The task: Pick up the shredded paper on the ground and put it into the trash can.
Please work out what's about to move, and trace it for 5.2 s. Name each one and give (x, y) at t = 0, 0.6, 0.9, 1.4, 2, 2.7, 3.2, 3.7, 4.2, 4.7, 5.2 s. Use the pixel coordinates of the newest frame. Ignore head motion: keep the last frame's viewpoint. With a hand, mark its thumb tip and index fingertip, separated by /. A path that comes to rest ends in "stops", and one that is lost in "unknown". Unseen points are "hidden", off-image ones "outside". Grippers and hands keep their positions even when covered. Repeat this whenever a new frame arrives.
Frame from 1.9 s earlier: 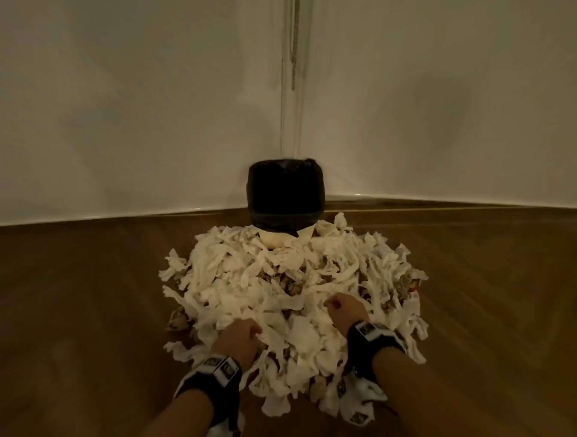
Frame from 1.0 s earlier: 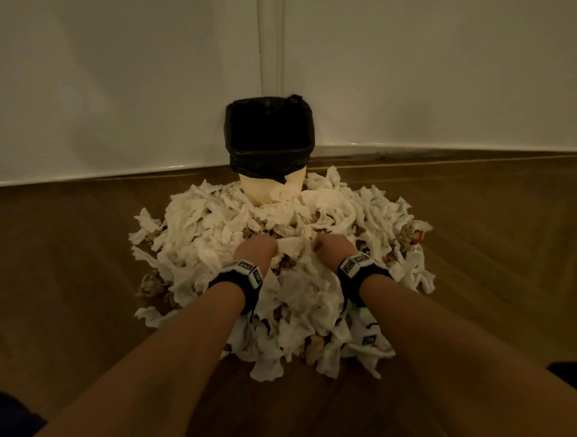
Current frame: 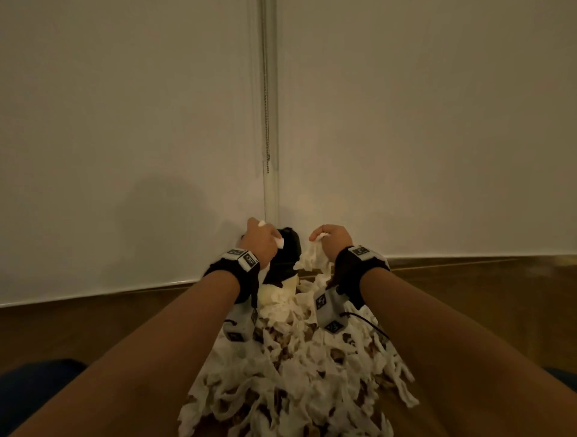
white paper strip: (273, 241) (267, 208) (269, 226) hidden hidden hidden hidden hidden hidden hidden hidden
crumpled white paper piece: (313, 255) (296, 212) (284, 230) hidden hidden hidden hidden hidden hidden hidden hidden
wad of white shredded paper: hidden hidden hidden hidden hidden (306, 381) (306, 361) (295, 325) (284, 289) (254, 221) (257, 242)
bunch of white paper strips: hidden hidden hidden hidden hidden (328, 385) (342, 373) (353, 353) (335, 294) (290, 215) (280, 241)
left hand: (268, 239)/(274, 232) (260, 201)/(260, 204) (261, 220)/(264, 223) (258, 251)/(259, 239) (296, 341)/(300, 344) (296, 390)/(299, 382) (294, 353)/(297, 343) unknown
right hand: (329, 243)/(311, 241) (308, 201)/(297, 196) (292, 222)/(282, 219) (292, 243)/(291, 248) (336, 346)/(334, 350) (333, 389)/(331, 386) (354, 374)/(352, 359) (366, 345)/(364, 353) (343, 294)/(337, 286) (296, 210)/(290, 207) (287, 240)/(288, 239)

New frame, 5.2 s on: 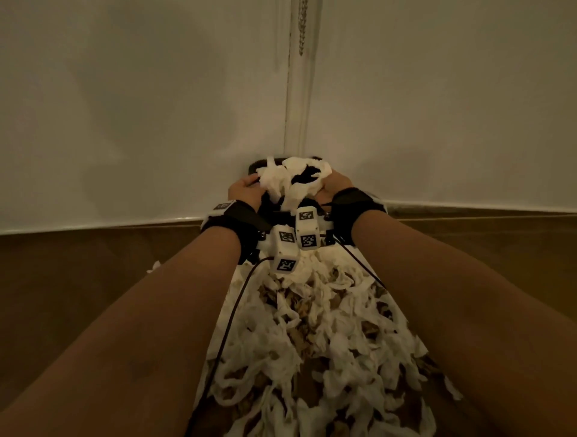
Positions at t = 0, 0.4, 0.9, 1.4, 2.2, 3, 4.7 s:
wad of white shredded paper: hidden hidden hidden (364, 358) (351, 373) (345, 346) (271, 177)
twisted white paper shred: hidden hidden hidden hidden (411, 389) (416, 405) (313, 181)
right hand: (319, 179)/(318, 176) (324, 180)/(328, 192) (383, 294)/(373, 287) (421, 401)/(429, 397) (378, 404)/(401, 383) (411, 407)/(409, 409) (312, 180)/(300, 173)

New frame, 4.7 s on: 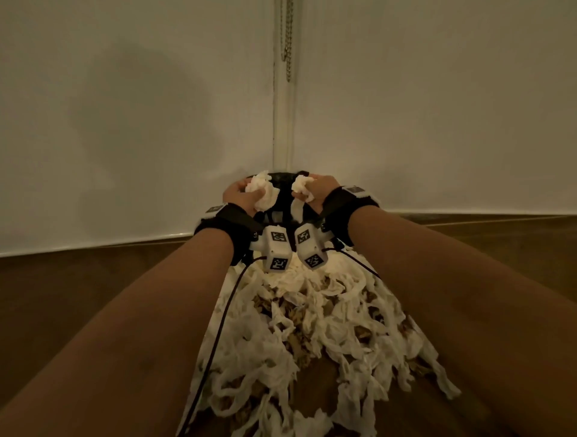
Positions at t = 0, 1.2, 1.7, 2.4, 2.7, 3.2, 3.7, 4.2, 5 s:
crumpled brown paper scrap: outside outside outside outside outside outside (380, 378) (326, 216) hidden
small white paper shred: hidden outside outside outside outside (332, 386) (330, 351) (276, 198) hidden
left hand: (264, 197)/(257, 188) (338, 354)/(345, 355) outside/(330, 416) outside/(325, 411) (307, 425)/(309, 418) (334, 376)/(327, 377) (318, 331)/(333, 329) (267, 199)/(279, 187) (279, 204)/(280, 195)
right hand: (300, 191)/(289, 185) (376, 349)/(368, 351) (348, 419)/(376, 434) outside/(373, 434) outside (380, 400)/(365, 415) (381, 361)/(380, 346) (336, 207)/(334, 202) (326, 215)/(327, 205)

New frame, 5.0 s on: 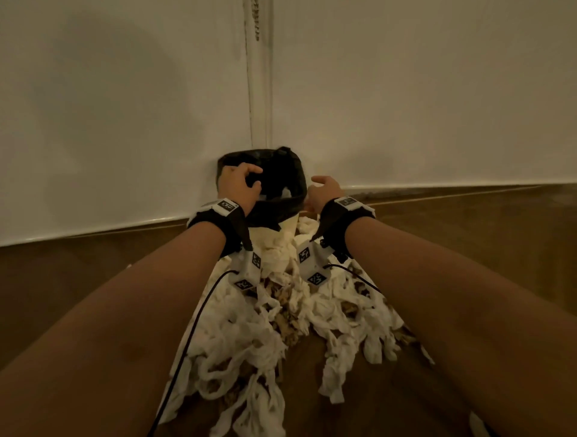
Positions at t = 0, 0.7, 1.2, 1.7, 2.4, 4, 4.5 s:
clump of white paper shreds: hidden (344, 361) (342, 355) (341, 361) (335, 333) (335, 313) (296, 252)
white and brown paper shreds: hidden (380, 343) (380, 343) (371, 341) (378, 339) (389, 323) (354, 270)
left hand: (258, 181)/(259, 171) (342, 379)/(347, 348) (328, 377)/(337, 359) (316, 370)/(324, 368) (329, 333)/(325, 317) (332, 298)/(321, 302) (287, 255)/(287, 253)
right hand: (309, 191)/(309, 181) (397, 333)/(391, 322) (389, 341)/(392, 336) (361, 344)/(392, 334) (381, 355)/(379, 344) (397, 338)/(400, 340) (363, 263)/(358, 268)

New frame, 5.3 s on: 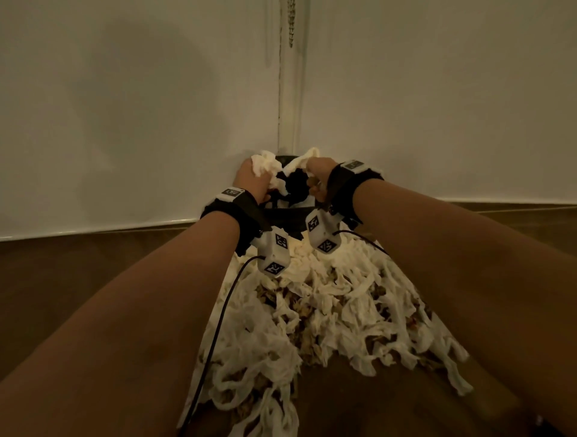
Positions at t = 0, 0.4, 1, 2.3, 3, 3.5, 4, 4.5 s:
white and brown paper shreds: (302, 163) (304, 194) stops
bundle of white shredded paper: hidden hidden hidden (370, 352) (359, 364) (381, 341) (394, 315) (354, 272)
left hand: (269, 169)/(268, 170) (267, 176)/(259, 170) (296, 280)/(307, 280) (316, 318)/(325, 302) (330, 297)/(321, 323) (338, 290)/(335, 319) (318, 303)/(325, 294) (324, 259)/(335, 250)
right hand: (307, 170)/(304, 174) (310, 170)/(312, 175) (354, 280)/(350, 281) (354, 372)/(360, 363) (376, 374)/(370, 373) (401, 347)/(390, 348) (412, 320)/(408, 331) (390, 288)/(375, 277)

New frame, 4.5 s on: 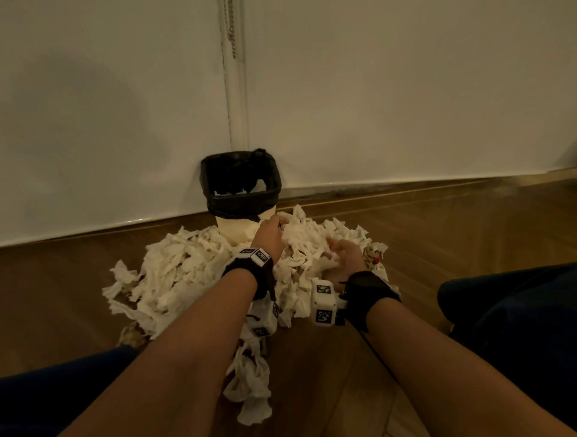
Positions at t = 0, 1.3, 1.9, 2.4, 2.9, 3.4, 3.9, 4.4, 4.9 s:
bundle of white shredded paper: (307, 246) (257, 187) stops
crumpled white paper wad: hidden hidden hidden (255, 287) (261, 292) (272, 275) (264, 244) (236, 160) (235, 188)
tiny white paper ball: hidden (324, 311) hidden hidden hidden (338, 315) (314, 265) (273, 177) hidden
left hand: (276, 230)/(285, 223) (222, 183)/(221, 165) (285, 287)/(284, 281) (294, 315)/(271, 292) (286, 307)/(281, 300) (282, 282)/(279, 270) (268, 247)/(267, 239) (241, 167)/(235, 163) (226, 177)/(212, 169)
right hand: (328, 245)/(318, 240) (267, 165)/(264, 165) (326, 279)/(320, 276) (332, 314)/(331, 307) (332, 321)/(330, 323) (331, 318)/(330, 314) (313, 272)/(312, 265) (271, 179)/(273, 177) (271, 183)/(269, 178)

